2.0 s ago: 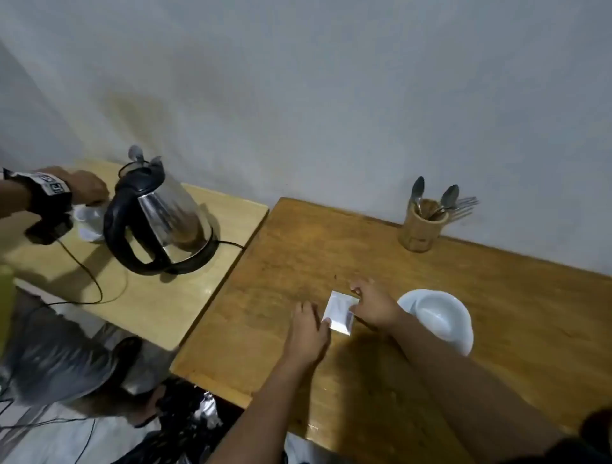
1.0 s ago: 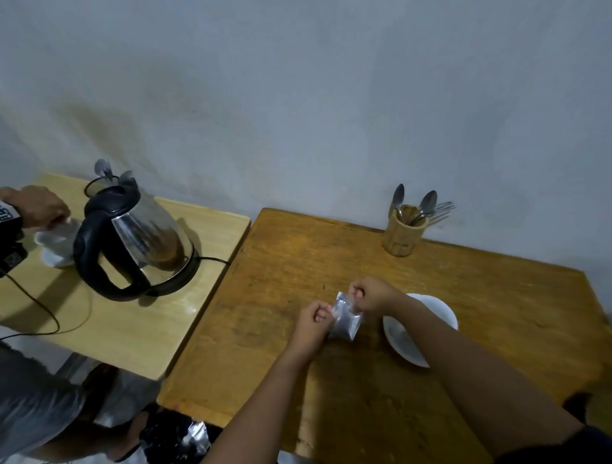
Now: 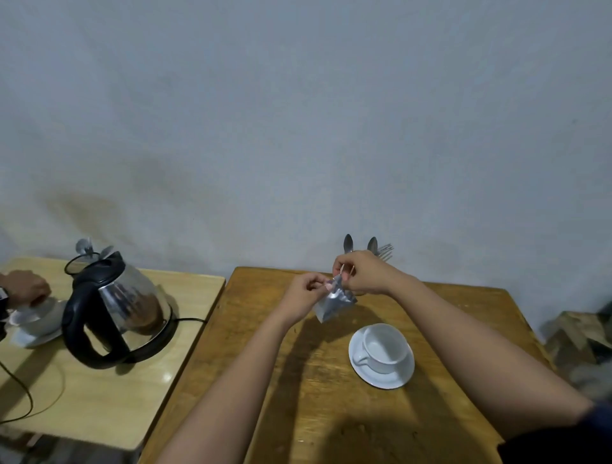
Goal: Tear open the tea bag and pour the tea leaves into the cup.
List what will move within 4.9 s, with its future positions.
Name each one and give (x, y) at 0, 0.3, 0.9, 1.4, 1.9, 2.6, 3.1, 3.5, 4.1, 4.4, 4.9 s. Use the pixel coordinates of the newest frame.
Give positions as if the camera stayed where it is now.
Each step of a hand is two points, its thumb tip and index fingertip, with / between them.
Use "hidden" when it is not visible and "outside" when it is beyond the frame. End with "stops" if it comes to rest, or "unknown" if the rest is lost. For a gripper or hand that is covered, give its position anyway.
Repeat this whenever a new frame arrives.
silver foil tea sachet: (335, 299) (331, 309) (325, 312) (320, 309) (324, 300) (320, 305) (306, 293) (284, 291) (277, 304) (276, 320) (326, 306)
torn foil strip: hidden hidden hidden hidden hidden hidden hidden (314, 310) (319, 368) (301, 375) (301, 377)
left hand: (332, 286)/(334, 286) (328, 289)/(332, 293) (319, 289)/(323, 298) (317, 288)/(322, 296) (320, 282)/(325, 288) (319, 284)/(325, 292) (301, 276)/(308, 283) (275, 274)/(281, 285) (269, 285)/(275, 289) (269, 301)/(275, 302) (318, 287)/(324, 286)
right hand: (345, 279)/(335, 280) (339, 287)/(334, 287) (328, 290)/(322, 294) (320, 290)/(317, 291) (332, 283)/(327, 284) (325, 286)/(322, 291) (315, 291)/(312, 293) (313, 306)/(311, 310) (332, 345)/(321, 351) (318, 371)/(311, 372) (317, 322)/(319, 323)

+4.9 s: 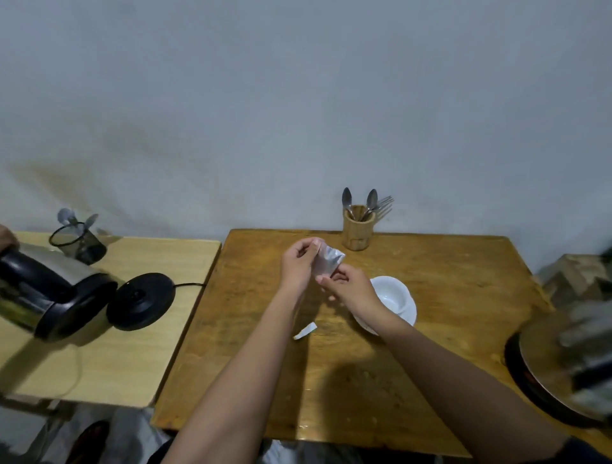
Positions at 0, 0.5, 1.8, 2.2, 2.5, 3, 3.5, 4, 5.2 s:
silver foil tea sachet: (327, 261) (396, 259) (392, 284) (391, 285) (390, 287) (390, 288) (392, 290) (392, 288) (381, 274)
left hand: (317, 242)/(324, 241) (384, 266)/(383, 251) (380, 284)/(381, 285) (381, 283)/(381, 288) (383, 282)/(385, 284) (384, 280)/(386, 279) (386, 281)/(390, 279) (390, 277)/(393, 276) (367, 267)/(373, 271)
right hand: (318, 278)/(320, 278) (406, 265)/(405, 264) (405, 279)/(405, 286) (406, 280)/(405, 289) (403, 283)/(398, 285) (402, 281)/(396, 283) (406, 280)/(399, 285) (403, 286)/(402, 290) (391, 269)/(388, 273)

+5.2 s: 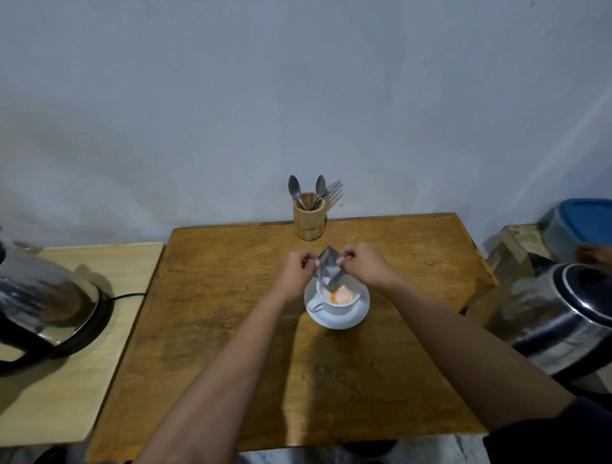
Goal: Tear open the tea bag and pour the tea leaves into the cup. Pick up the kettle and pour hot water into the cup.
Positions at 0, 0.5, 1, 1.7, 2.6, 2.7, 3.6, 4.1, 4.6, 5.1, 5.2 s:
silver foil tea sachet: (329, 267) (265, 316) (265, 338) (258, 332) stops
steel electric kettle with black handle: (549, 323) (549, 323) (549, 323) (549, 323) (549, 323) (549, 323) (550, 328) (480, 277) (420, 286) (411, 273) (411, 273)
left hand: (315, 261)/(321, 264) (247, 321)/(254, 314) (242, 341)/(249, 332) (252, 357)/(241, 332) (320, 319)/(311, 307) (323, 319)/(313, 306) (318, 301)/(317, 300) (321, 301)/(321, 302) (314, 297)/(316, 291) (311, 293)/(315, 291) (311, 292)/(315, 290)
right hand: (339, 261)/(336, 266) (274, 311)/(271, 304) (272, 341)/(271, 333) (297, 364)/(281, 329) outside outside outside (590, 239)/(565, 270) (451, 215)/(460, 240) (402, 208)/(417, 223) (396, 210)/(411, 224)

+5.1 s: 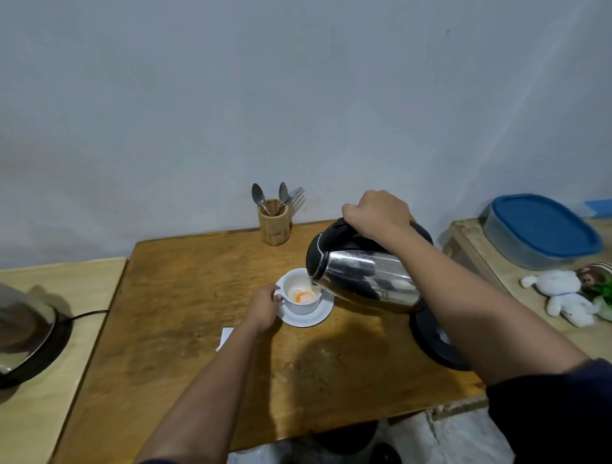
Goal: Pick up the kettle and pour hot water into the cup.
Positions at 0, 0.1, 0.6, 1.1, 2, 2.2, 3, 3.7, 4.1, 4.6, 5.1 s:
steel electric kettle with black handle: (365, 267) (366, 267) (367, 265) (370, 260) (364, 255) stops
right hand: (352, 208)/(365, 220) (347, 209)/(360, 221) (341, 209)/(355, 221) (343, 208)/(357, 221) (331, 208)/(349, 223) (330, 208)/(347, 223) (331, 210)/(348, 227) stops

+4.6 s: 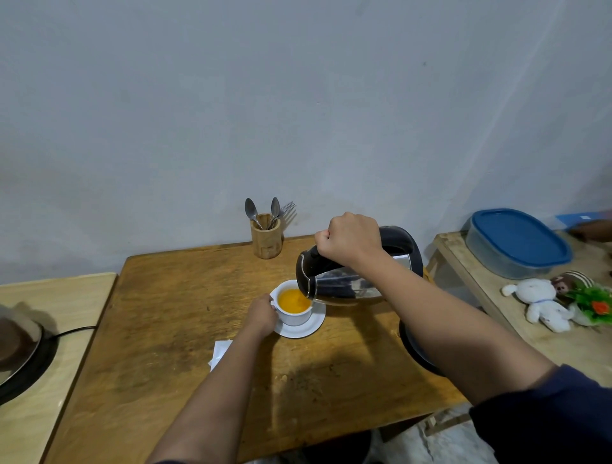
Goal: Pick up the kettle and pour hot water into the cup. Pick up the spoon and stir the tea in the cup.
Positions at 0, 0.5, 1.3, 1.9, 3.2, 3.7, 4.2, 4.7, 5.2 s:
steel electric kettle with black handle: (358, 269) (355, 266) (355, 273) (378, 286) (477, 318) (480, 319) (456, 302) stops
right hand: (324, 227)/(341, 242) (323, 225)/(340, 241) (332, 222)/(347, 240) (423, 226)/(415, 246) (561, 328)/(547, 337) (554, 291)/(538, 302) (407, 195)/(402, 202) (273, 222)/(270, 231) (263, 219)/(270, 219)

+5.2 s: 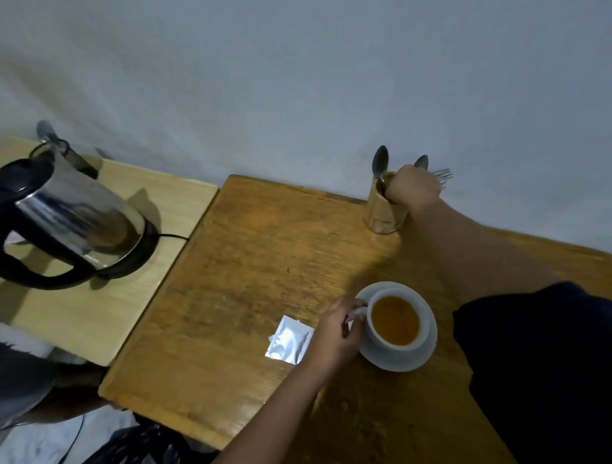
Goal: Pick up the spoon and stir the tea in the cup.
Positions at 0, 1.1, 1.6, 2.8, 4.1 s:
metal spoon: (382, 176) (427, 254) (413, 325) (405, 339) (401, 326)
right hand: (393, 181)/(402, 181) (456, 250)/(456, 257) (444, 313)/(422, 308) (422, 330)/(439, 348) (421, 319)/(410, 315)

